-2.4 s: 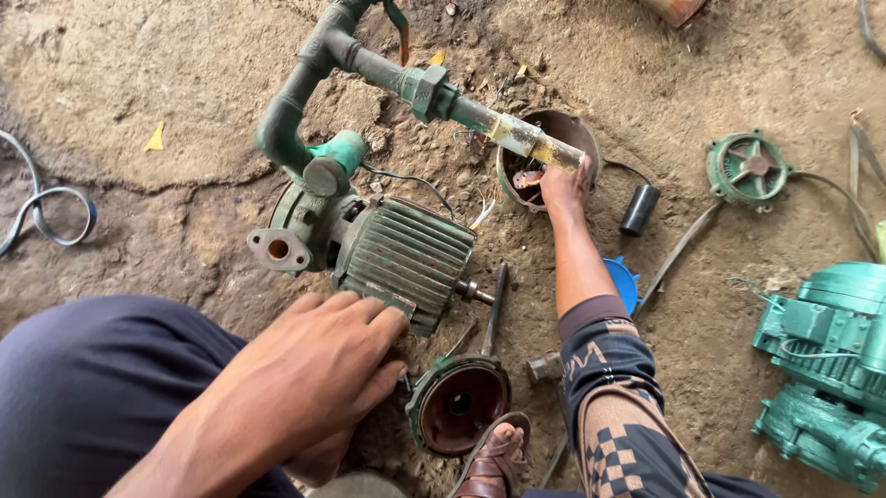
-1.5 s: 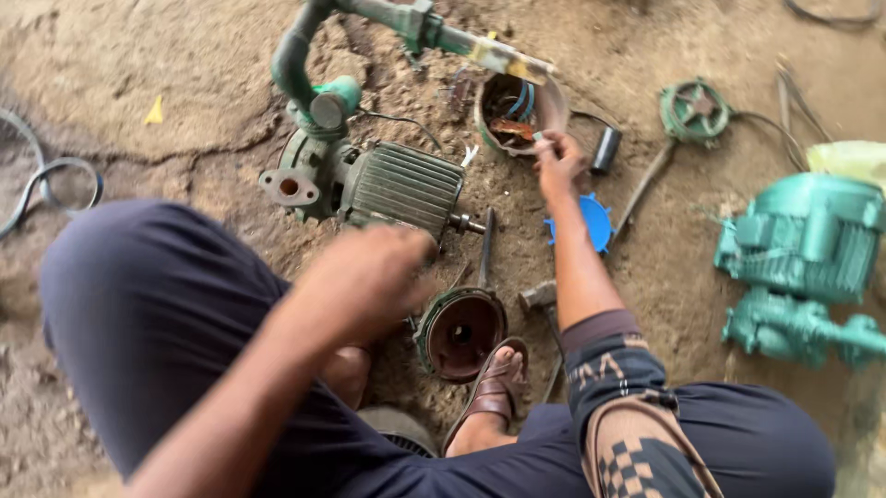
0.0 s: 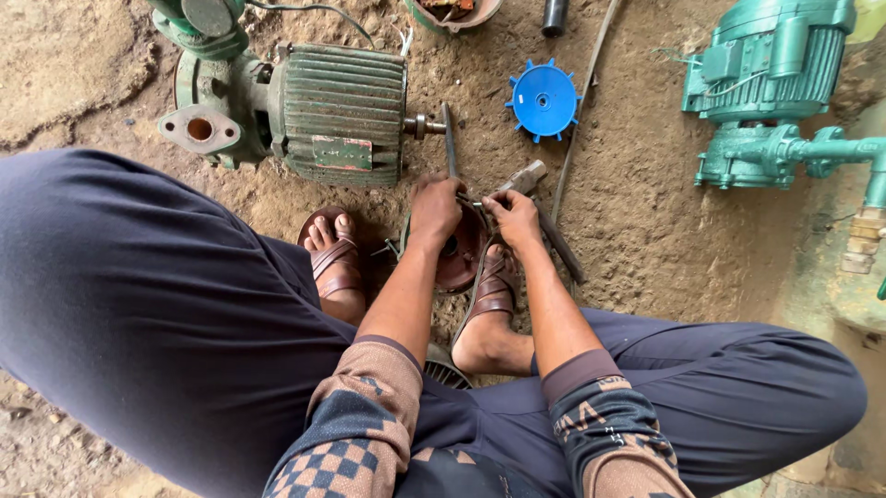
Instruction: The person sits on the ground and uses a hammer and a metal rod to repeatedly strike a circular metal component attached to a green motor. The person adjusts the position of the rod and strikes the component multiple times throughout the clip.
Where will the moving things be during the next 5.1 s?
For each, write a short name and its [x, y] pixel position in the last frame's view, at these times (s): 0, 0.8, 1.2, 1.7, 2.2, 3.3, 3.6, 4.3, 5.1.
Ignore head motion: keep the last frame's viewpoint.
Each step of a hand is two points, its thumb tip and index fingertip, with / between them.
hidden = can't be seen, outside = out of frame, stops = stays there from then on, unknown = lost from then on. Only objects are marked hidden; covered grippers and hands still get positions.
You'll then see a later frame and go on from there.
hammer with metal handle: [540, 214] [540, 214] [540, 214] [540, 214] [528, 204] [489, 235] [497, 223] [508, 207] [504, 217]
round motor end cover: [448, 249] [447, 250] [445, 247] [444, 248] [443, 246] [437, 241] [438, 236] [440, 228] [438, 239]
small silver bolt: [476, 203] [473, 202] [474, 203] [476, 199] [476, 197] [474, 196] [476, 192] [479, 185] [473, 194]
left hand: [452, 201]/[464, 189] [463, 201]/[470, 194] [469, 202]/[472, 195] [466, 198]/[472, 197] [468, 200]/[469, 197] [461, 197]/[463, 198] [459, 194]/[462, 193] [464, 185]/[465, 187] [457, 196]/[462, 196]
right hand: [485, 200]/[488, 202] [480, 201]/[482, 203] [478, 199]/[480, 199] [476, 198]/[478, 199] [521, 213]/[538, 191] [482, 214]/[498, 232] [488, 204]/[494, 226] [500, 187]/[505, 206] [496, 189]/[511, 196]

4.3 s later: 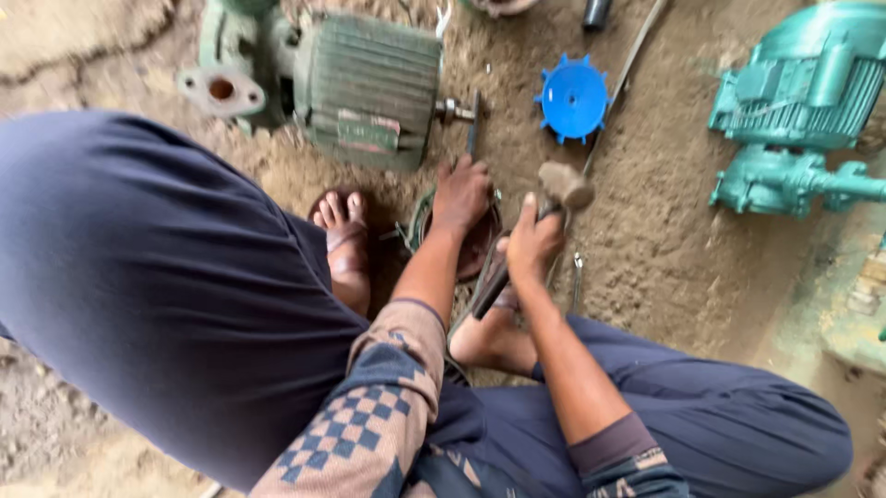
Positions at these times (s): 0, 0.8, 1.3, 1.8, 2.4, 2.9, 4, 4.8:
hammer with metal handle: [534, 230] [529, 238] [503, 253] [558, 236] [550, 232] [554, 208] stops
metal rod (chisel): [475, 125] [475, 125] [475, 125] [475, 125] [475, 125] [483, 179] hidden [498, 177]
small silver bolt: [497, 195] [491, 203] [491, 187] [492, 170] [486, 183] [461, 180] hidden [493, 202]
left hand: [482, 193]/[483, 195] [474, 204]/[479, 204] [476, 201]/[482, 199] [494, 176]/[490, 171] [486, 192]/[483, 181] [462, 187]/[458, 182] [477, 189]/[481, 183] [472, 200]/[480, 176]
right hand: [522, 202]/[524, 221] [519, 205]/[532, 212] [485, 226]/[496, 237] [541, 219]/[550, 232] [541, 216]/[553, 205] [511, 183]/[497, 167] [492, 179]/[500, 156] [503, 200]/[506, 193]

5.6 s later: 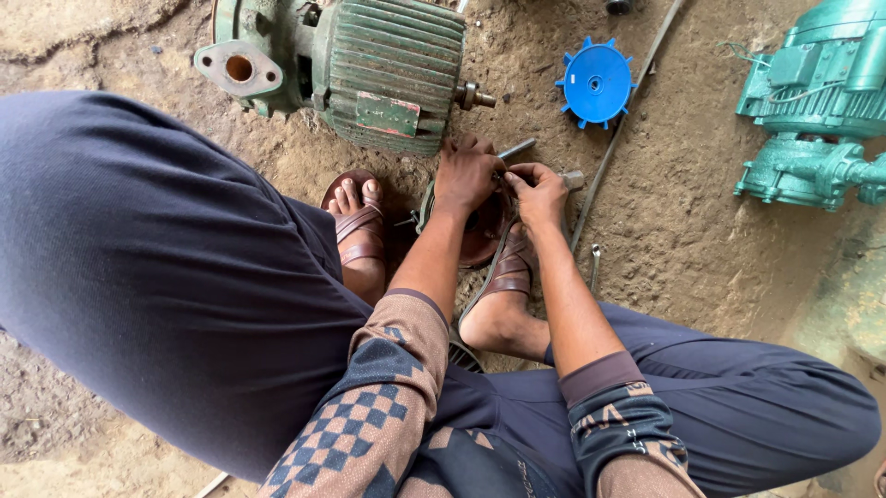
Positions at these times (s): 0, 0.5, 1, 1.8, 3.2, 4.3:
hammer with metal handle: [569, 187] [569, 187] [558, 207] [570, 186] stops
left hand: [498, 184]/[502, 169] [498, 177]/[497, 176] [501, 176]/[499, 172] [509, 169]/[509, 159] [495, 182]/[506, 161] [494, 175]/[500, 166]
right hand: [507, 176]/[512, 169] [505, 175]/[515, 170] [556, 199]/[571, 197] [516, 164]/[515, 159] [511, 180]/[512, 170] [511, 179]/[512, 169]

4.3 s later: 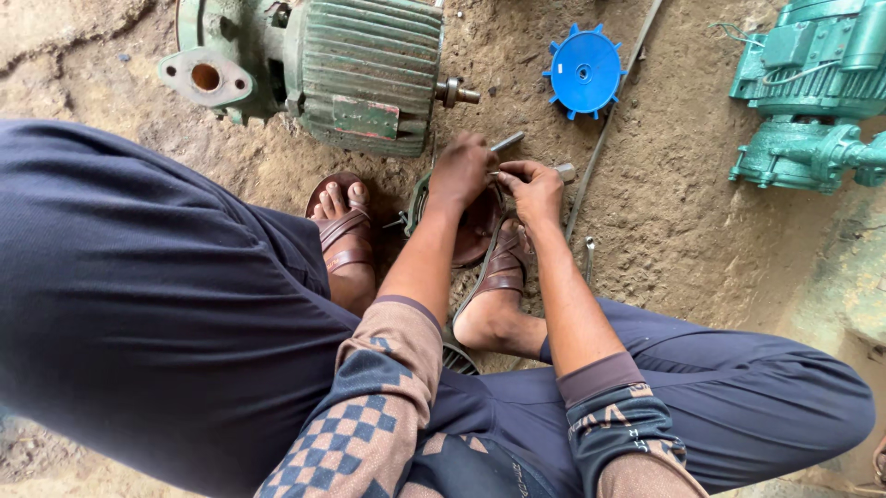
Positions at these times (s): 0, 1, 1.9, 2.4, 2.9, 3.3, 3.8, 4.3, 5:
hammer with metal handle: [563, 180] [563, 180] [557, 209] [560, 185] [543, 205] [552, 191] [574, 190] [585, 193] [559, 194]
small silver bolt: [493, 173] [493, 174] [501, 176] [496, 173] [494, 172] [493, 171] [492, 174] [492, 176] [481, 152]
right hand: [502, 176]/[503, 167] [503, 179]/[503, 169] [541, 211]/[568, 203] [550, 157]/[545, 182] [542, 165]/[532, 190] [546, 161]/[535, 192] [572, 158]/[552, 184] [601, 161]/[575, 190] [545, 155]/[549, 181]

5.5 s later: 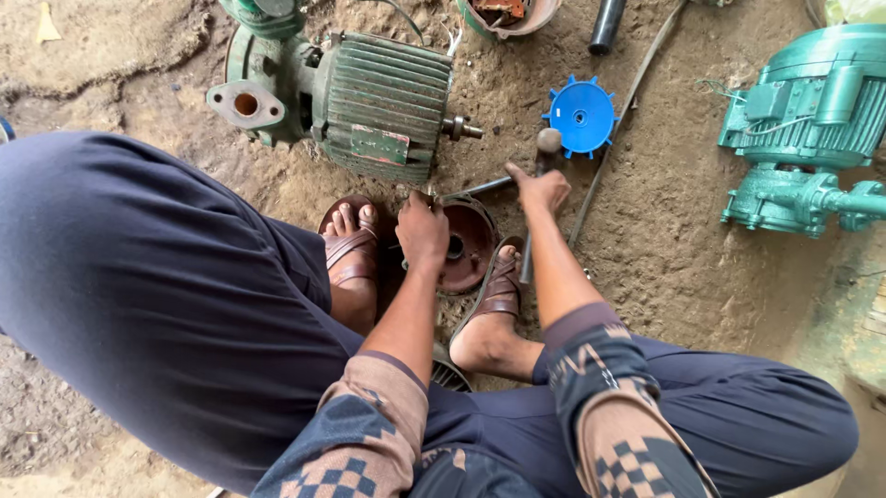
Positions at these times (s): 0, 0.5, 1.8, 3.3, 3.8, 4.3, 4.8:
hammer with metal handle: [539, 191] [535, 193] [521, 188] [583, 374] [583, 373] [579, 362] [578, 332]
left hand: [440, 202]/[424, 200] [465, 189]/[455, 190] [452, 196]/[456, 188] [500, 208]/[512, 201] stops
right hand: [512, 172]/[540, 187] [511, 178]/[534, 175] [500, 178]/[516, 176] [580, 331]/[575, 343] [580, 330]/[575, 340] [577, 315]/[570, 328] [573, 286]/[572, 298]

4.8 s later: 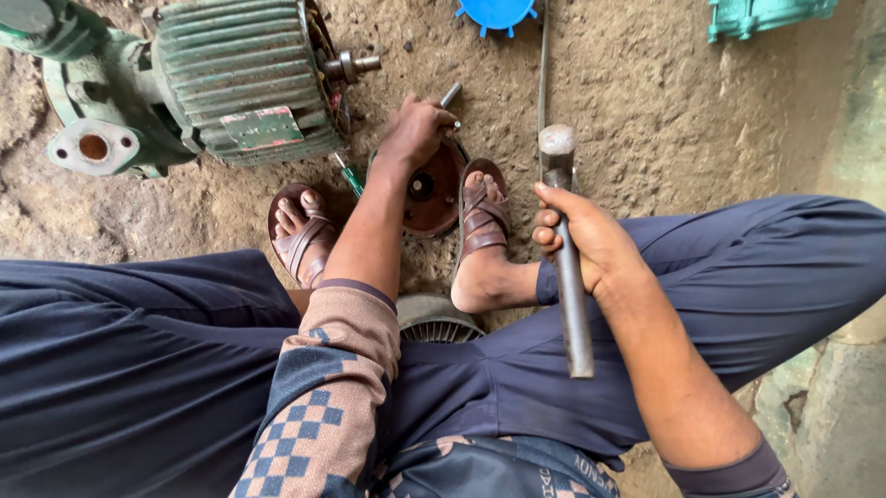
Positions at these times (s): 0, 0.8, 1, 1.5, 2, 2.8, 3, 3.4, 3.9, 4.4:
hammer with metal handle: [565, 232] [555, 208] [529, 162] [495, 181] [487, 181] [531, 112] [516, 143] [492, 152] stops
right hand: [541, 185]/[546, 198] [550, 146]/[546, 174] [519, 119]/[527, 146] [477, 141]/[484, 160] [467, 151]/[474, 164] [514, 84]/[521, 107] [499, 110]/[505, 126] [469, 122]/[478, 140] [467, 128]/[483, 131] [465, 129]/[482, 132]

